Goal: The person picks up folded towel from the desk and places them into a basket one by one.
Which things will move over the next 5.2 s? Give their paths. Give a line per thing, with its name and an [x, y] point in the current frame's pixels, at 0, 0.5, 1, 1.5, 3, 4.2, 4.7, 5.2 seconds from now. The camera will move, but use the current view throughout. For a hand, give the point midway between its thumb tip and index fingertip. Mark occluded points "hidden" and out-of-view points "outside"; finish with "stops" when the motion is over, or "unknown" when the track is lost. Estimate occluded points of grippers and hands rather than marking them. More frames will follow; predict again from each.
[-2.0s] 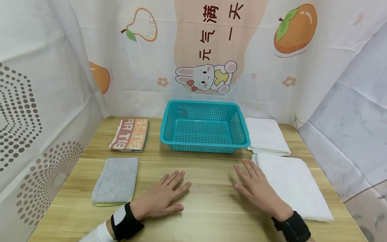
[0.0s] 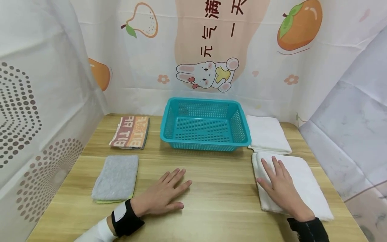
right hand: [265, 169] [272, 169] [275, 170] [281, 172] [288, 176] unknown

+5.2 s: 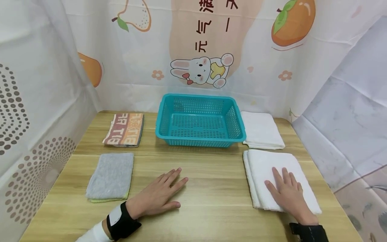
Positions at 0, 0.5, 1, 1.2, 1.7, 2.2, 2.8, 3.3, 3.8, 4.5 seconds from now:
folded white towel: [280, 180] [278, 182] [277, 183] [277, 183] [275, 184] [271, 186] [268, 187] [265, 188] [263, 187] hidden
left hand: [186, 194] [181, 200] stops
right hand: [276, 175] [273, 177] [271, 178] [270, 178] [269, 179] [264, 182] [260, 183] [257, 184] [255, 184] unknown

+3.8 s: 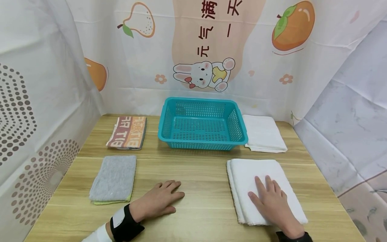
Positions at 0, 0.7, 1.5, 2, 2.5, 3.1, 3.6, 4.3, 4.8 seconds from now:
folded white towel: [265, 190] hidden hidden hidden hidden [246, 192] [242, 193] [237, 194] [234, 195]

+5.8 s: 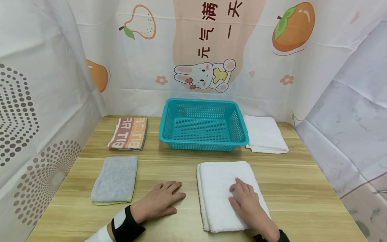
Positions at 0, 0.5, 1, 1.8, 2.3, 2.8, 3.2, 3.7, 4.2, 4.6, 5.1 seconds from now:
folded white towel: [232, 196] [227, 197] [223, 197] [217, 197] [216, 196] [216, 197] stops
right hand: [234, 197] [229, 199] [226, 201] [225, 200] [223, 200] [223, 200] [223, 200] [227, 196] [229, 194] [235, 191] [239, 188]

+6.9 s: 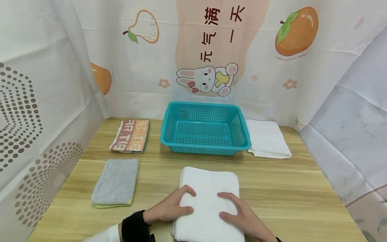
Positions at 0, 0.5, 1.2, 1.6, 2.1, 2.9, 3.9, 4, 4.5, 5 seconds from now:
folded white towel: [209, 204] [210, 204] [210, 194] [211, 180] [212, 161] [212, 137] [211, 126] [210, 126] [209, 123] [207, 123]
left hand: [198, 205] [196, 205] [195, 193] [195, 179] [195, 160] [198, 135] [199, 122] [199, 122] [197, 119] [196, 119]
right hand: [222, 205] [223, 206] [225, 194] [227, 183] [228, 163] [227, 140] [226, 126] [226, 125] [225, 123] [225, 122]

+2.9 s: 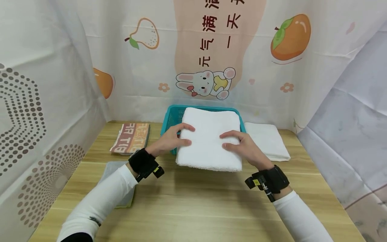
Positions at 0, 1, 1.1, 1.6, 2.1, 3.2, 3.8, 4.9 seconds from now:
folded white towel: [210, 138] [209, 129] [209, 128] [207, 126] [205, 126] [204, 129] [203, 131] [203, 132]
left hand: [196, 137] [197, 125] [197, 124] [196, 121] [195, 122] [194, 129] [195, 133] [194, 135]
right hand: [225, 142] [224, 128] [224, 128] [223, 125] [223, 124] [221, 131] stops

